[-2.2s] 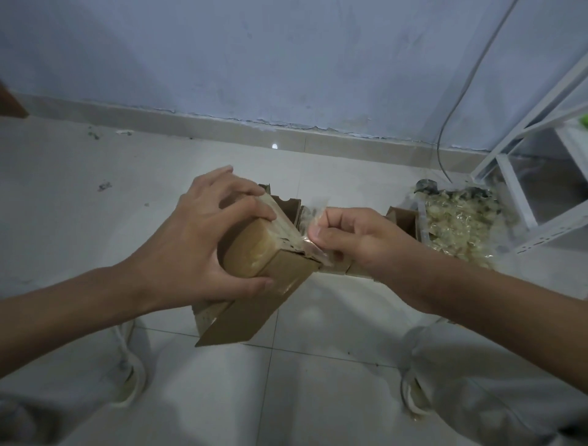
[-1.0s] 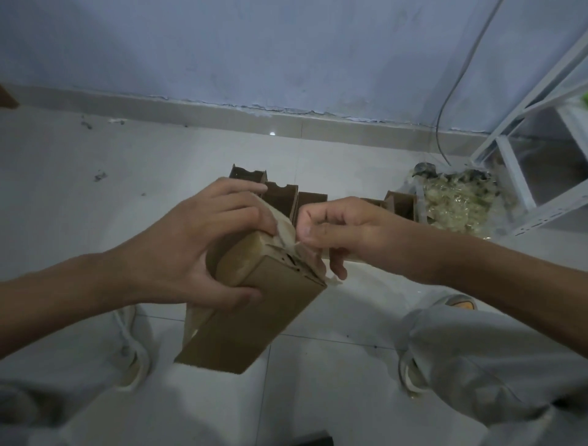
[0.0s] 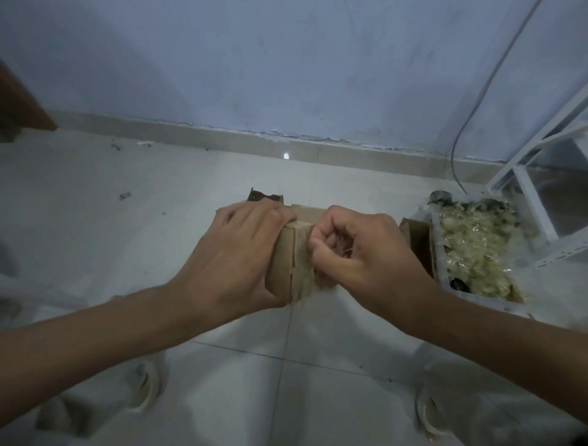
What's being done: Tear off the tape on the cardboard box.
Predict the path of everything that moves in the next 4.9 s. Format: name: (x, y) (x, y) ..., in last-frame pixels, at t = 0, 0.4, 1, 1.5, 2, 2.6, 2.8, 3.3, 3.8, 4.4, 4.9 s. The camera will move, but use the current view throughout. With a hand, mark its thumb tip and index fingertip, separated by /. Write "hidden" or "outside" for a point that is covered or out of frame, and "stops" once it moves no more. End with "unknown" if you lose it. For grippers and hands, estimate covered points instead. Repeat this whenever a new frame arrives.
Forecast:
brown cardboard box: (287, 256) (283, 243) (287, 271) (291, 286) (291, 228) (289, 202) (290, 218) (285, 271) (293, 319) (292, 332) (295, 319)
strip of clear yellowish packing tape: (305, 271) (311, 269) (321, 291) (324, 310) (329, 279) (338, 275) (336, 247) (316, 294) (332, 282) (335, 286) (339, 296)
left hand: (298, 294)/(293, 214) (288, 287)/(287, 221) (292, 319)/(295, 243) (294, 339)/(304, 261) (291, 285)/(304, 219) (308, 264)/(303, 222) (316, 273)/(290, 217) (305, 309)/(281, 232) (306, 306)/(299, 235) (290, 345)/(300, 263) (283, 369)/(304, 275)
right hand: (313, 246)/(316, 252) (317, 240)/(323, 254) (316, 254)/(330, 257) (331, 272)/(349, 291) (344, 228)/(343, 246) (308, 278)/(337, 213) (320, 253)/(347, 222) (305, 257)/(309, 271) (320, 251)/(319, 258) (317, 291)/(316, 283) (303, 311)/(320, 301)

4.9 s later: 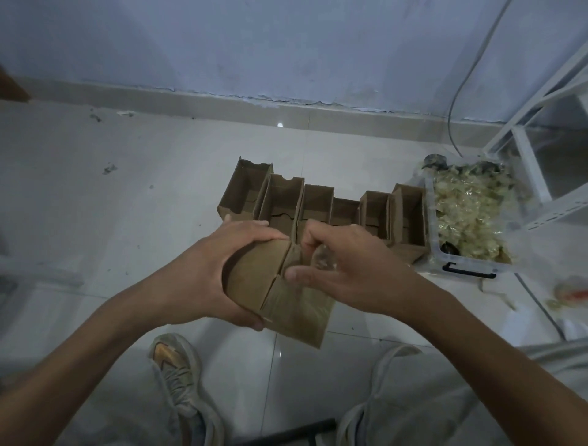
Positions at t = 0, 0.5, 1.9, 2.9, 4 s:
brown cardboard box: (277, 283) (284, 287) (274, 246) (288, 264) (280, 242)
strip of clear yellowish packing tape: (322, 259) (307, 273) (319, 276) (327, 249) (319, 237)
left hand: (267, 330)/(286, 240) (265, 319)/(290, 252) (274, 294)/(296, 248) (286, 312)/(278, 229) (269, 287)/(271, 220)
right hand: (284, 274)/(303, 264) (308, 266)/(315, 277) (311, 245)/(316, 258) (341, 226)/(321, 226) (330, 233)/(319, 236)

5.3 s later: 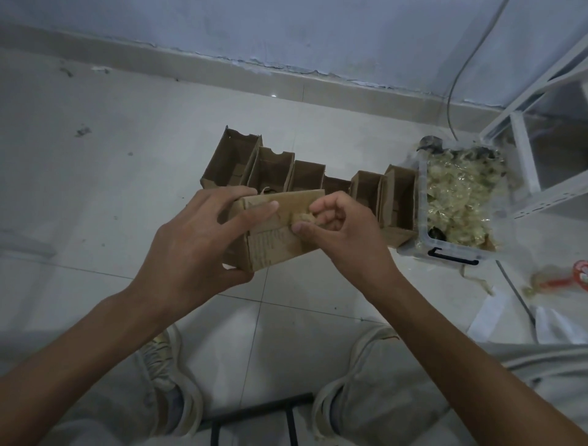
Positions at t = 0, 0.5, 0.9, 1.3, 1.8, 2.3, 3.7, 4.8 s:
brown cardboard box: (271, 228) (267, 227) (257, 212) (267, 220) (271, 230) (263, 240) (276, 253) (280, 244)
strip of clear yellowish packing tape: (304, 221) (306, 229) (323, 217) (313, 220) (306, 239) (301, 247) (305, 243) (309, 213)
left hand: (247, 278)/(265, 204) (260, 271)/(257, 202) (254, 249)/(250, 182) (261, 260)/(258, 194) (257, 271)/(258, 203) (259, 278)/(255, 200) (265, 289)/(264, 223) (283, 279)/(266, 212)
right hand: (296, 225)/(308, 214) (309, 222)/(305, 233) (326, 210)/(316, 217) (308, 220)/(313, 216) (302, 232)/(307, 231) (298, 235)/(301, 235) (302, 255)/(306, 241) (305, 214)/(321, 227)

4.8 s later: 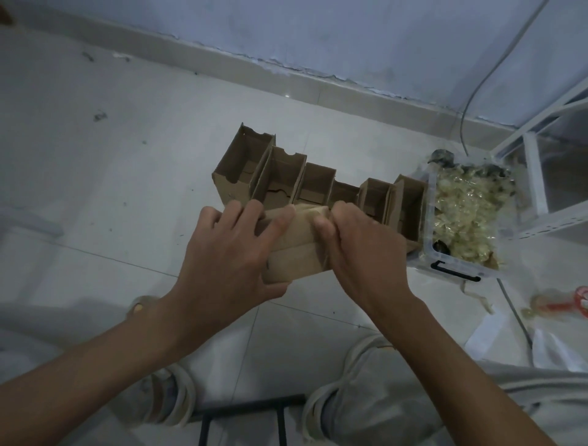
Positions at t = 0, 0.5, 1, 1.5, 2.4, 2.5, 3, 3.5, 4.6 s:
brown cardboard box: (289, 244) (255, 284) (255, 303) (250, 311) (219, 272) (221, 275) (215, 271) (224, 276) (238, 269)
strip of clear yellowish packing tape: (322, 215) (299, 243) hidden hidden (285, 283) (282, 293) (275, 287) (284, 298) (291, 285)
left hand: (289, 277)/(279, 211) (297, 246)/(280, 194) (299, 283)/(289, 240) (294, 283)/(282, 246) (277, 285)/(259, 223) (279, 294)/(261, 231) (274, 284)/(254, 220) (279, 291)/(265, 230) (280, 285)/(270, 226)
right hand: (318, 216)/(331, 230) (294, 245)/(303, 242) (287, 251)/(295, 234) (286, 230)/(289, 233) (301, 269)/(299, 260) (294, 276)/(296, 266) (269, 258)/(276, 255) (276, 260)/(289, 262) (296, 241)/(290, 259)

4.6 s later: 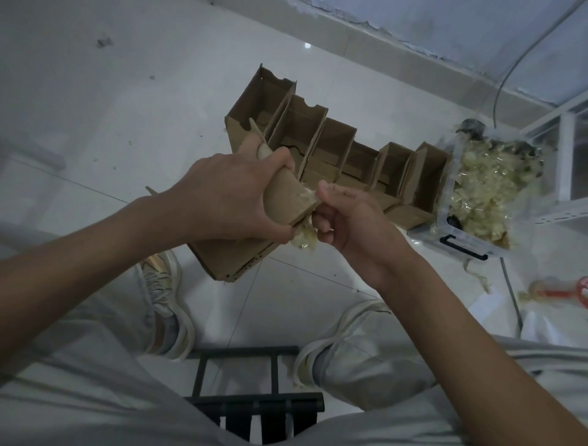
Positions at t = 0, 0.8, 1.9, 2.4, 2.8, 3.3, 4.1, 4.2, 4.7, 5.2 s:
brown cardboard box: (253, 211) (274, 187) (290, 209) (282, 209) (305, 204) (291, 175) (284, 174) (282, 176) (284, 175) (295, 168)
strip of clear yellowish packing tape: (306, 235) (327, 223) (340, 184) (342, 171) (379, 168) (355, 165) (327, 171) (331, 174) (323, 182) (346, 169)
left hand: (296, 232)/(289, 171) (308, 224)/(305, 148) (320, 192)/(299, 134) (312, 198)/(292, 142) (314, 209)/(306, 140) (313, 184)/(290, 133) (306, 198)/(287, 147) (305, 198)/(284, 147) (307, 198)/(287, 149) (312, 184)/(294, 138)
right hand: (316, 189)/(308, 207) (320, 190)/(328, 196) (360, 159)/(354, 170) (329, 163)/(336, 173) (375, 152)/(377, 166) (361, 150)/(352, 168) (332, 171)/(315, 157) (345, 165)/(316, 153) (322, 178)/(323, 184) (350, 171)/(346, 175)

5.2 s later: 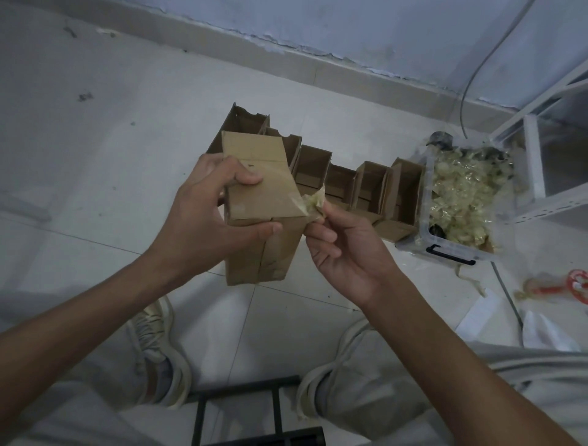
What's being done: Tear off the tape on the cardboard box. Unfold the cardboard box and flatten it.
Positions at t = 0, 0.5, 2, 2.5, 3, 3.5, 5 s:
brown cardboard box: (262, 208) (264, 212) (292, 223) (366, 202) (438, 207) (386, 184) (248, 162)
strip of clear yellowish packing tape: (312, 202) (314, 197) (378, 183) (468, 166) hidden hidden hidden
left hand: (278, 222)/(258, 180) (273, 228)/(260, 185) (300, 213)/(299, 180) (399, 194)/(379, 160) (477, 203)/(463, 178) (426, 153)/(397, 140) (228, 91)/(226, 123)
right hand: (316, 204)/(313, 208) (319, 189)/(325, 194) (394, 175)/(376, 182) (473, 161)/(462, 180) (515, 214)/(503, 191) (447, 145)/(427, 165) (257, 151)/(262, 141)

